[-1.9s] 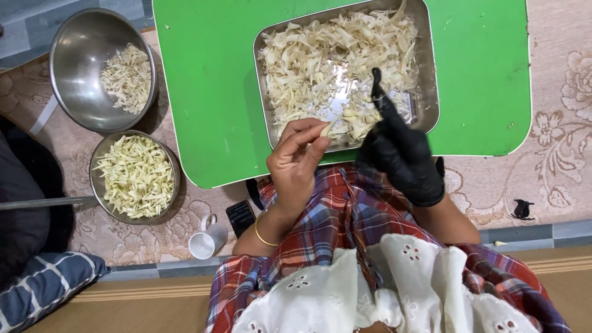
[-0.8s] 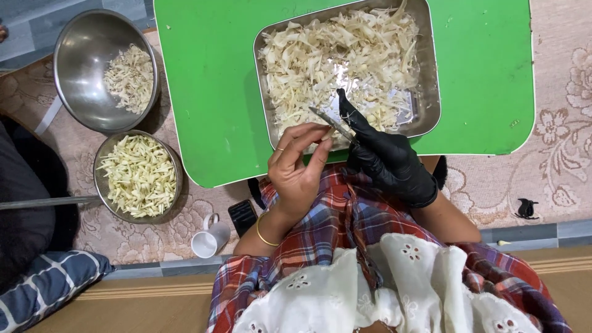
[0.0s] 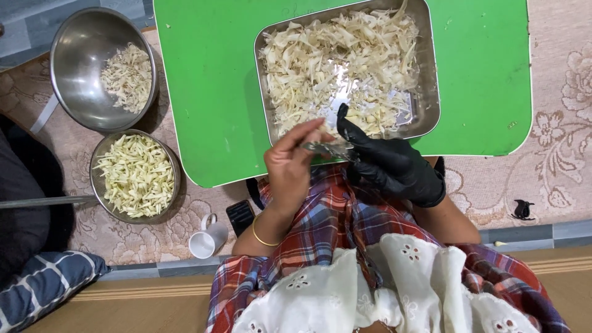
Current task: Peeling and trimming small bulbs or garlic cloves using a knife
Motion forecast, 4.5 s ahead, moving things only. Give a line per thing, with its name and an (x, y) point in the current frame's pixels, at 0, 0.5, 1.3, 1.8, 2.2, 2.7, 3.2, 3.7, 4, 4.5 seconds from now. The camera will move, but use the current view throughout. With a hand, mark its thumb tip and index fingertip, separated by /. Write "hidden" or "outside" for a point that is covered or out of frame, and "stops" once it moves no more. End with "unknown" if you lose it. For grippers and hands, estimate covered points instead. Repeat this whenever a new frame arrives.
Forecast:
small knife with yellow handle: (333, 150) (330, 143) (337, 137) (337, 138) (336, 138) (343, 142) (349, 138) (340, 129) (364, 125) (357, 142)
pale garlic clove: (326, 138) (335, 129) (333, 131) (336, 131) (335, 132) (342, 135) (335, 135) (336, 137) (335, 136) (339, 144)
left hand: (318, 134)/(321, 119) (329, 147)/(314, 107) (328, 143)/(301, 100) (335, 144)/(314, 103) (333, 141)/(316, 107) (334, 144)/(338, 139) (334, 140)/(332, 128) (334, 143)/(334, 135) (332, 141)/(332, 132) (335, 149)/(337, 142)
right hand: (358, 168)/(351, 145) (353, 163)/(348, 128) (359, 157)/(352, 118) (358, 156)/(350, 122) (359, 154)/(346, 117) (368, 157)/(347, 127) (370, 160)/(350, 127) (361, 160)/(355, 140) (371, 158)/(361, 121) (380, 163)/(364, 147)

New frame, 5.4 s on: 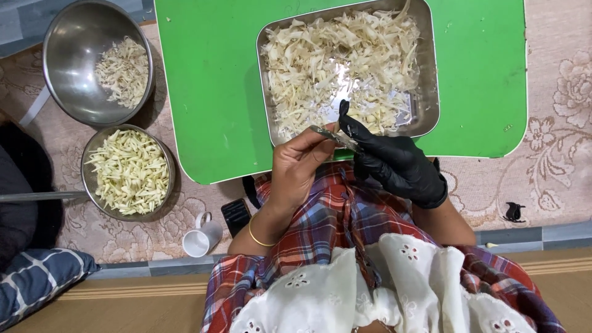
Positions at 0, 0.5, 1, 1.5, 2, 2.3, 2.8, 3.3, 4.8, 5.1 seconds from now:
small knife with yellow handle: (342, 140) (356, 124) (350, 132) (338, 149) (340, 144) (357, 137) (341, 149) (334, 150) (336, 148) (358, 141)
right hand: (362, 159)/(348, 133) (372, 150)/(361, 123) (367, 156)/(356, 122) (360, 173)/(350, 138) (364, 167)/(351, 136) (377, 155)/(357, 129) (361, 171)/(351, 136) (352, 175)/(342, 129) (357, 163)/(345, 127) (372, 161)/(357, 134)

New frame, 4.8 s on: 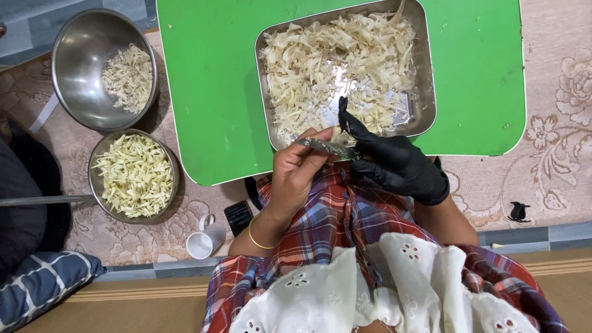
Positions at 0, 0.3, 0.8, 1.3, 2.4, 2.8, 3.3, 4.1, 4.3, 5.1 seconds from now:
small knife with yellow handle: (335, 149) (358, 141) (337, 146) (345, 151) (373, 118) (367, 122) (337, 146) (348, 144) (342, 139) (377, 110)
pale garlic clove: (336, 134) (337, 136) (334, 136) hidden (327, 142) (331, 142) (324, 143) (320, 133) (319, 130) (330, 131)
left hand: (328, 150)/(334, 130) (325, 148)/(335, 135) (327, 155)/(337, 144) (336, 159)/(331, 138) (330, 154)/(318, 146) (336, 150)/(323, 148) (328, 146)/(324, 149) (310, 139)/(313, 132) (309, 137)/(312, 134) (334, 139)/(324, 130)
right hand: (356, 163)/(343, 127) (371, 161)/(357, 134) (363, 162)/(347, 136) (367, 167)/(347, 146) (375, 145)/(372, 115) (369, 152)/(364, 124) (352, 163)/(342, 120) (360, 167)/(349, 132) (362, 150)/(352, 119) (378, 136)/(372, 110)

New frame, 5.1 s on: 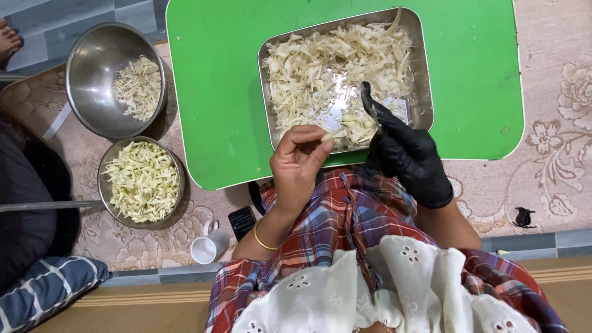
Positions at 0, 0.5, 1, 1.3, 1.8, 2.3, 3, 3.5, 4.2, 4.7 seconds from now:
small knife with yellow handle: (374, 115) (381, 96) (435, 84) (438, 68) (436, 70) (427, 80) (373, 106) (360, 99) (424, 100) (416, 104)
pale garlic clove: (328, 136) (330, 133) (118, 95) hidden hidden hidden hidden hidden hidden hidden
left hand: (333, 143)/(322, 134) (339, 132)/(341, 116) (125, 99)/(114, 87) (131, 135)/(103, 133) (333, 72)/(338, 72) (327, 85)/(318, 66) (355, 140)/(356, 124) (338, 131)/(314, 141) (339, 125)/(346, 119) (331, 114)/(335, 111)
right hand: (376, 141)/(370, 115) (385, 129)/(381, 96) (433, 114)/(426, 82) (434, 100)/(427, 68) (436, 99)/(423, 72) (433, 105)/(417, 84) (364, 135)/(366, 131) (365, 129)/(364, 123) (402, 112)/(401, 99) (397, 120)/(395, 106)

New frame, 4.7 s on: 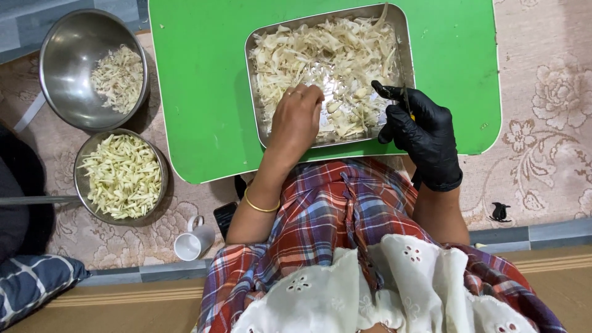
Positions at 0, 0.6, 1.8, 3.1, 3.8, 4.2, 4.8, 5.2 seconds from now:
small knife with yellow handle: (405, 93) (395, 82) (334, 114) (362, 111) (353, 121) (350, 129) (349, 131) (336, 136)
pale garlic clove: hidden (330, 94) (328, 101) (334, 116) (336, 124) stops
left hand: (317, 104)/(321, 101) (330, 101)/(333, 91) (323, 114)/(324, 95) (323, 125)/(334, 111) (332, 133)/(338, 117) (337, 142)/(334, 120) stops
right hand: (385, 109)/(384, 94) (386, 114)/(378, 98) (345, 137)/(336, 110) (361, 142)/(353, 109) (363, 148)/(353, 121) (363, 155)/(352, 126) (365, 156)/(352, 129) (351, 160)/(345, 127)

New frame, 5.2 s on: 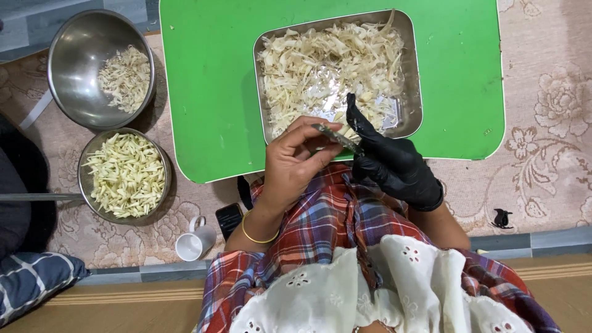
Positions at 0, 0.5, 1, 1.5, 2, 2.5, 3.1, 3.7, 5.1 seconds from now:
small knife with yellow handle: (340, 140) (338, 143) (335, 144) (333, 145) (333, 144) (338, 144) (344, 140) (340, 140) (358, 148)
pale garlic clove: (340, 132) (334, 138) (336, 137) (333, 137) (335, 137) (336, 137) (335, 134) (325, 134) (343, 147)
left hand: (344, 149)/(340, 126) (340, 148)/(326, 105) (340, 146)/(318, 103) (340, 146)/(315, 103) (337, 143)/(305, 100) (336, 147)/(322, 111) (338, 153)/(335, 126) (329, 138)/(321, 127) (341, 157)/(337, 149)
right hand: (355, 163)/(350, 131) (358, 170)/(353, 138) (355, 168)/(348, 135) (353, 171)/(348, 139) (349, 169)/(345, 134) (369, 158)/(359, 132) (357, 170)/(350, 146) (353, 165)/(339, 136) (378, 169)/(358, 147)

